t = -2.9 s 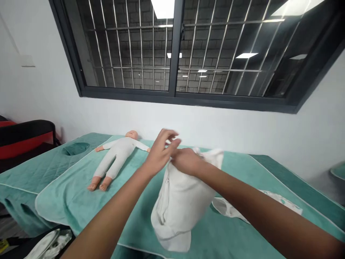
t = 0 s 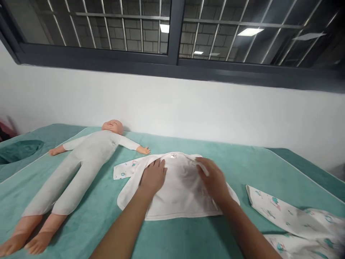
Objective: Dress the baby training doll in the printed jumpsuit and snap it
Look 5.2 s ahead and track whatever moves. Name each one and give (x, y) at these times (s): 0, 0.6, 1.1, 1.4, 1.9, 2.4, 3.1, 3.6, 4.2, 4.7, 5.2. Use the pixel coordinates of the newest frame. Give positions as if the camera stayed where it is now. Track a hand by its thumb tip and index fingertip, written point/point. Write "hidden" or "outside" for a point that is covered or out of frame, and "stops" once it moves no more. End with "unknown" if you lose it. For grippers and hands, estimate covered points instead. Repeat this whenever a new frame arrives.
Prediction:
baby training doll: (91, 153) (91, 153) (91, 153) (91, 153) (91, 153) (91, 153) (91, 153) (91, 153) (91, 153) (96, 149) (104, 148)
left hand: (166, 168)/(165, 160) (183, 188)/(187, 176) (183, 188)/(186, 175) (184, 191)/(187, 176) (185, 195)/(190, 183) (185, 195)/(190, 183) (207, 238)/(209, 206) (205, 220)/(204, 224) (190, 213)/(195, 217) (78, 146)/(83, 149) (81, 140)/(93, 144)
right hand: (198, 166)/(195, 160) (223, 159)/(222, 162) (218, 171)/(218, 173) (223, 161)/(217, 156) (223, 154)/(224, 154) (206, 161)/(204, 155) (204, 160)/(204, 160) (211, 163)/(214, 170) (195, 173)/(195, 162) (122, 128)/(127, 134) (104, 123)/(116, 129)

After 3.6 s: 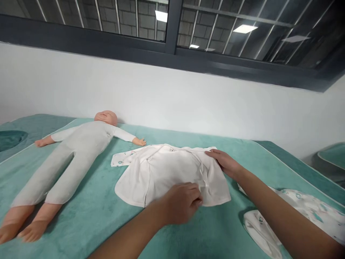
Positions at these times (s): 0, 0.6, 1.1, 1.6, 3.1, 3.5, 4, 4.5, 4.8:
white printed baby top: (172, 173) (173, 174) (177, 173) (177, 173) (157, 183) (154, 181) (156, 180) (203, 179) (196, 179)
baby training doll: (85, 144) (85, 144) (85, 139) (92, 137) (180, 168) (183, 170) (184, 171) (184, 166) (177, 170)
left hand: (201, 202)/(199, 206) (188, 196)/(191, 200) (70, 135)/(76, 140) (74, 129)/(87, 135) (151, 172)/(155, 168) (144, 154)/(143, 153) (164, 144)/(159, 147) (168, 139)/(165, 142) (169, 137)/(166, 139)
right hand: (205, 153)/(208, 159) (191, 162)/(190, 153) (118, 119)/(122, 125) (98, 112)/(111, 120) (148, 157)/(151, 153) (157, 150)/(155, 149) (163, 148)/(164, 149) (194, 137)/(196, 147) (184, 137)/(181, 147)

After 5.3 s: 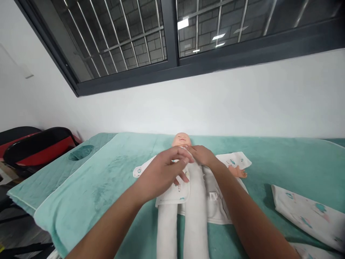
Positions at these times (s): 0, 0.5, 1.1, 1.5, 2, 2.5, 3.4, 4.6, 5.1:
white printed baby top: (186, 183) (205, 187) (215, 191) (210, 192) (224, 184) (199, 174) (173, 181) (144, 177) (151, 179)
baby training doll: (184, 183) (184, 185) (179, 180) (175, 180) (175, 179) (179, 190) stops
left hand: (185, 158)/(189, 161) (204, 164)/(202, 154) (203, 156)/(205, 153) (196, 155)/(201, 151) (203, 160)/(204, 152) unknown
right hand: (186, 146)/(189, 155) (230, 159)/(232, 167) (232, 147)/(225, 157) (217, 164)/(220, 164) (230, 146)/(225, 150) (197, 173)/(188, 160) (188, 186)/(198, 192) (176, 167)/(176, 153) (194, 172)/(195, 162)

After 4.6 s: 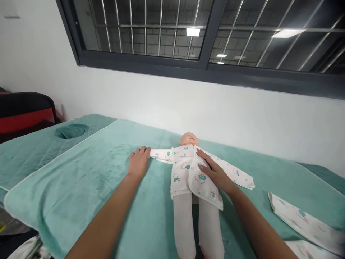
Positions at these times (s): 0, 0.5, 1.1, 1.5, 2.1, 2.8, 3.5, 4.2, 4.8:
white printed baby top: (191, 171) (194, 172) (200, 176) stops
white printed baby pants: (313, 237) (313, 237) outside (325, 251) (244, 190) (200, 194) (217, 230) (208, 249) (204, 236)
left hand: (145, 155)/(150, 151) (141, 158)/(144, 150) (147, 172)/(156, 162) (203, 198)/(200, 177) (282, 242)/(255, 192) (209, 196)/(202, 170) unknown
right hand: (200, 165)/(197, 153) (217, 173)/(214, 164) outside outside unknown

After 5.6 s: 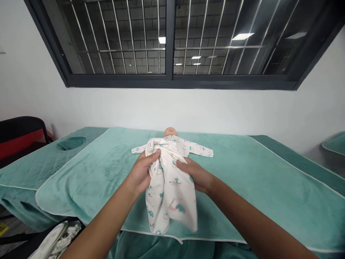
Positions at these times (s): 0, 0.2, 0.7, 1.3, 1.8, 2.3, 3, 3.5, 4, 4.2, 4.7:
white printed baby pants: (170, 183) (168, 188) (174, 214) (181, 223) (178, 212) (183, 203) (183, 195) (177, 190) (173, 187) (172, 185) (173, 184)
left hand: (164, 152)/(166, 143) (165, 155)/(170, 148) (173, 211)/(176, 192) (182, 204)/(182, 202) (184, 205)/(186, 194) (186, 192)/(185, 185) (181, 180)/(184, 176) (175, 171)/(175, 169) (167, 165)/(165, 169) (171, 162)/(169, 165) (168, 170)/(170, 170)
right hand: (176, 160)/(165, 158) (177, 166)/(165, 160) (193, 247)/(172, 218) (188, 209)/(183, 207) (190, 197)/(187, 193) unknown

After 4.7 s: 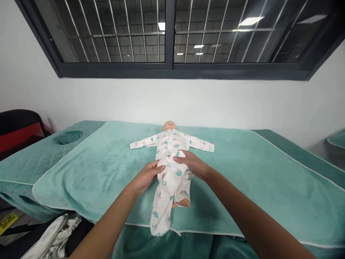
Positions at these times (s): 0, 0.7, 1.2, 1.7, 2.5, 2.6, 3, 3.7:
white printed baby pants: (171, 181) (164, 182) (168, 180) (167, 189) (171, 207) (171, 207) (170, 201) (164, 182)
left hand: (167, 167)/(169, 166) (157, 160)/(160, 156) (160, 169)/(162, 163) (155, 177)/(155, 171) unknown
right hand: (175, 160)/(171, 158) (164, 165)/(163, 167) (163, 160)/(160, 161) (159, 178)/(159, 176) (162, 197)/(167, 190) (160, 196)/(167, 190) (162, 192)/(161, 184) (163, 176)/(161, 173)

